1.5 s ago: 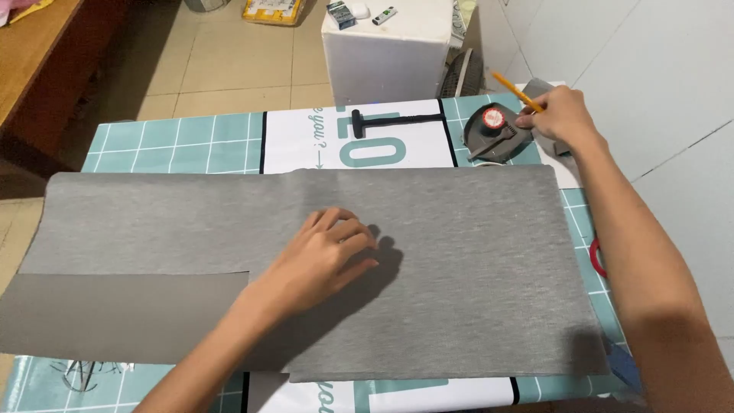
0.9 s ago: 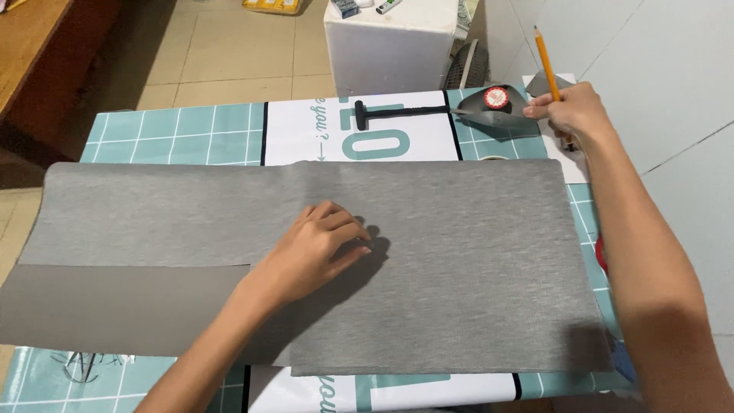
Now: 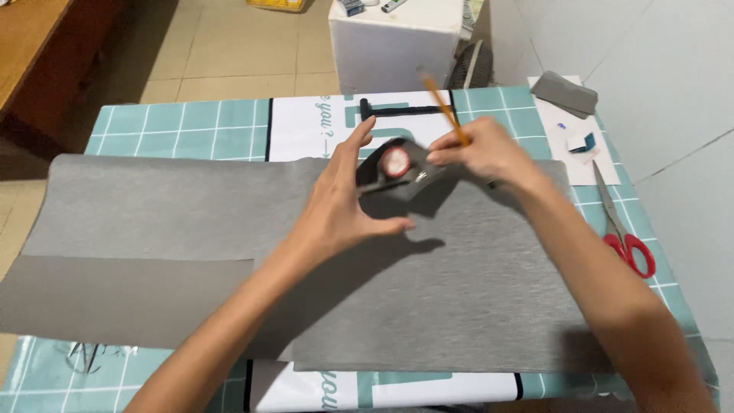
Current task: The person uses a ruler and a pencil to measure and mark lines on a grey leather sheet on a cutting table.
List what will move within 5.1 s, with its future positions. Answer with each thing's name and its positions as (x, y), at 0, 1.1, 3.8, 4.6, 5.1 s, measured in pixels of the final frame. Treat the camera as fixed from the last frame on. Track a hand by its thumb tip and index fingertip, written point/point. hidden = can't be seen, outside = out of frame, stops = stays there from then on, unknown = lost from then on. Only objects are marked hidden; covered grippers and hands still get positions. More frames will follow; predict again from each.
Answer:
yellow pencil: (450, 117) (425, 175) hidden (542, 268) (461, 251)
blue plastic ruler: hidden hidden hidden (460, 270) (410, 259)
grey leather tray holding a thread spool and pronged punch: (396, 171) (184, 240) (143, 271) stops
small black hammer: (399, 111) (399, 111) (535, 163) (531, 185) (531, 185)
left hand: (413, 227)/(372, 111) (223, 270)/(154, 199) (531, 139)/(524, 153) (269, 183)/(278, 178) (320, 350)/(319, 317)
right hand: (433, 158)/(432, 150) (400, 196)/(395, 170) unknown

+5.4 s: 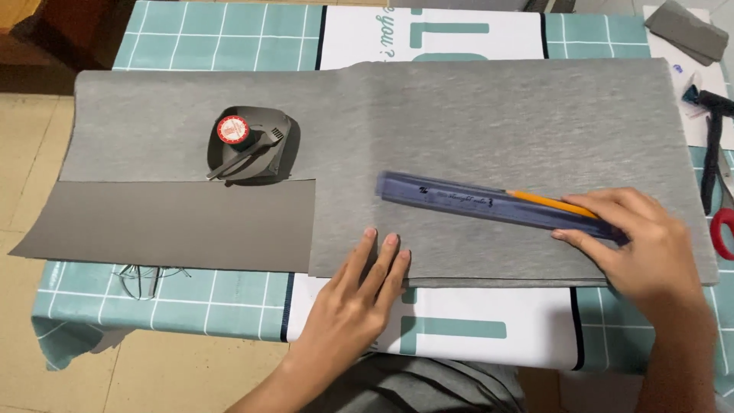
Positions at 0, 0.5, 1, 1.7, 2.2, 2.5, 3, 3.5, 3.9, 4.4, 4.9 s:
yellow pencil: (571, 209) (532, 227) (528, 230) (505, 237) (506, 234) (526, 222) (520, 229) (512, 251) (522, 276) (528, 286) (529, 290)
blue plastic ruler: (505, 209) (495, 224) (494, 226) (478, 228) (478, 225) (496, 216) (492, 221) (479, 244) (486, 270) (490, 276) (489, 280)
left hand: (399, 282)/(406, 253) (331, 260)/(330, 249) (349, 264)/(345, 242) (323, 258)/(314, 213) (317, 229)/(328, 209) (325, 207)/(337, 209) (351, 234)/(337, 214) (326, 283)/(308, 282) (348, 287)/(346, 261) (353, 294)/(350, 256) (346, 287)/(347, 257)
right hand: (558, 235)/(565, 200) (529, 247)/(523, 213) (518, 250)/(513, 212) (490, 252)/(477, 220) (489, 247)/(481, 218) (503, 235)/(501, 210) (498, 243)/(495, 214) (494, 264)/(482, 240) (494, 293)/(490, 264) (502, 293)/(497, 272) (506, 287)/(496, 274)

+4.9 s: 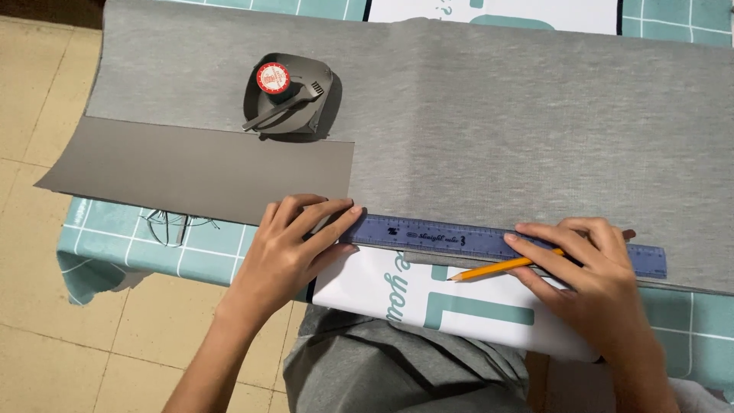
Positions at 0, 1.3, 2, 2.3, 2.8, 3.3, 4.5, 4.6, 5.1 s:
left hand: (354, 242)/(359, 209) (363, 223)/(371, 214) (362, 230)/(372, 224) (363, 230)/(372, 224) (356, 213)/(351, 229) (354, 205)/(363, 225) (358, 224)/(357, 232) (358, 223)/(347, 233) (358, 223)/(361, 233)
right hand: (517, 254)/(509, 240) (497, 281)/(505, 244) (511, 267)/(505, 243) (521, 258)/(505, 242) (521, 256)/(504, 243) (521, 259)/(505, 242) (534, 252)/(516, 241) (532, 254)/(517, 247) (535, 259)/(517, 253)

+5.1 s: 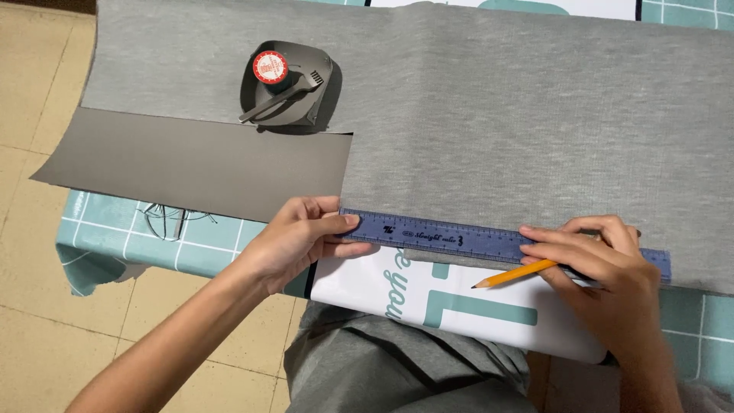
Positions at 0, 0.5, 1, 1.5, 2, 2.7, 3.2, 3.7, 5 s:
left hand: (360, 218)/(363, 229) (360, 218)/(346, 230) (361, 217)/(361, 227) (360, 218)/(355, 230) (359, 217)/(370, 227) (346, 216)/(363, 226) (345, 219)/(321, 234) (345, 218)/(354, 222) (350, 224)/(357, 232)

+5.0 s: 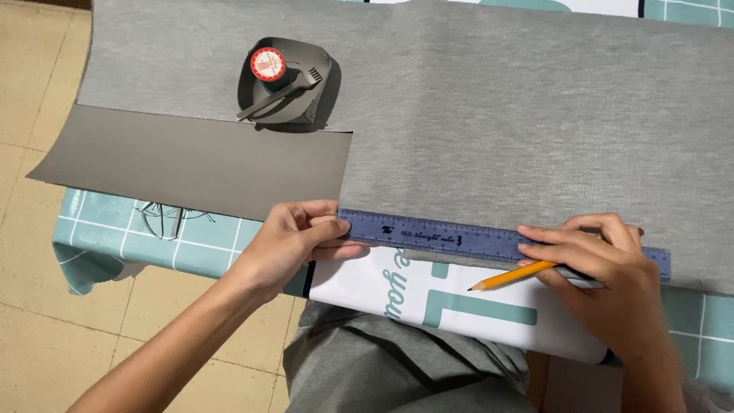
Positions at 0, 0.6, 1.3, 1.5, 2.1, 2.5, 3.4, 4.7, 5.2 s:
left hand: (349, 223)/(357, 230) (362, 225)/(359, 225) (363, 226)/(329, 233) (363, 226)/(352, 229) (363, 225)/(339, 233) (364, 226)/(342, 232) (360, 227)/(358, 225) (359, 224)/(346, 219) (359, 224)/(346, 226)

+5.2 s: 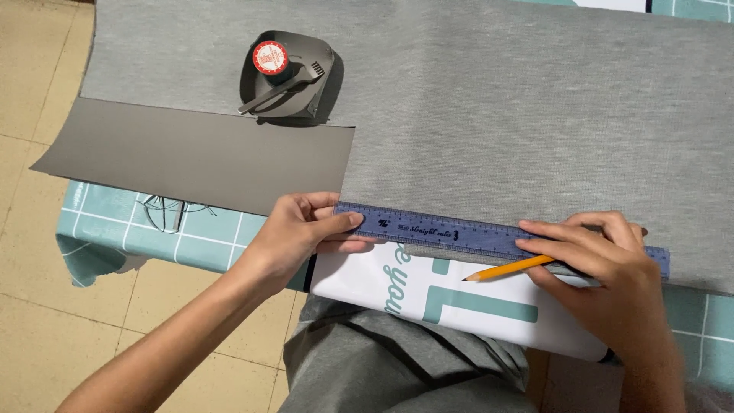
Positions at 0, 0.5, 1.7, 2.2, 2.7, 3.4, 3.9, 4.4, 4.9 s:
yellow pencil: (553, 257) (553, 257) (552, 256) (551, 256) (550, 256) (550, 257) (550, 257) (550, 257) (576, 246)
left hand: (361, 218)/(347, 220) (361, 221)/(334, 220) (362, 220)/(339, 219) (361, 220)/(332, 222) (360, 219)/(334, 219) (359, 220)/(333, 219) (359, 220)/(344, 218) (359, 219)/(341, 218) (362, 219)/(343, 223)
right hand: (529, 263)/(520, 243) (532, 260)/(521, 243) (530, 261)/(522, 242) (529, 261)/(520, 243) (528, 263)/(521, 244) (527, 262)/(520, 243) (528, 262)/(521, 245) (527, 263)/(520, 246) (572, 241)/(553, 225)

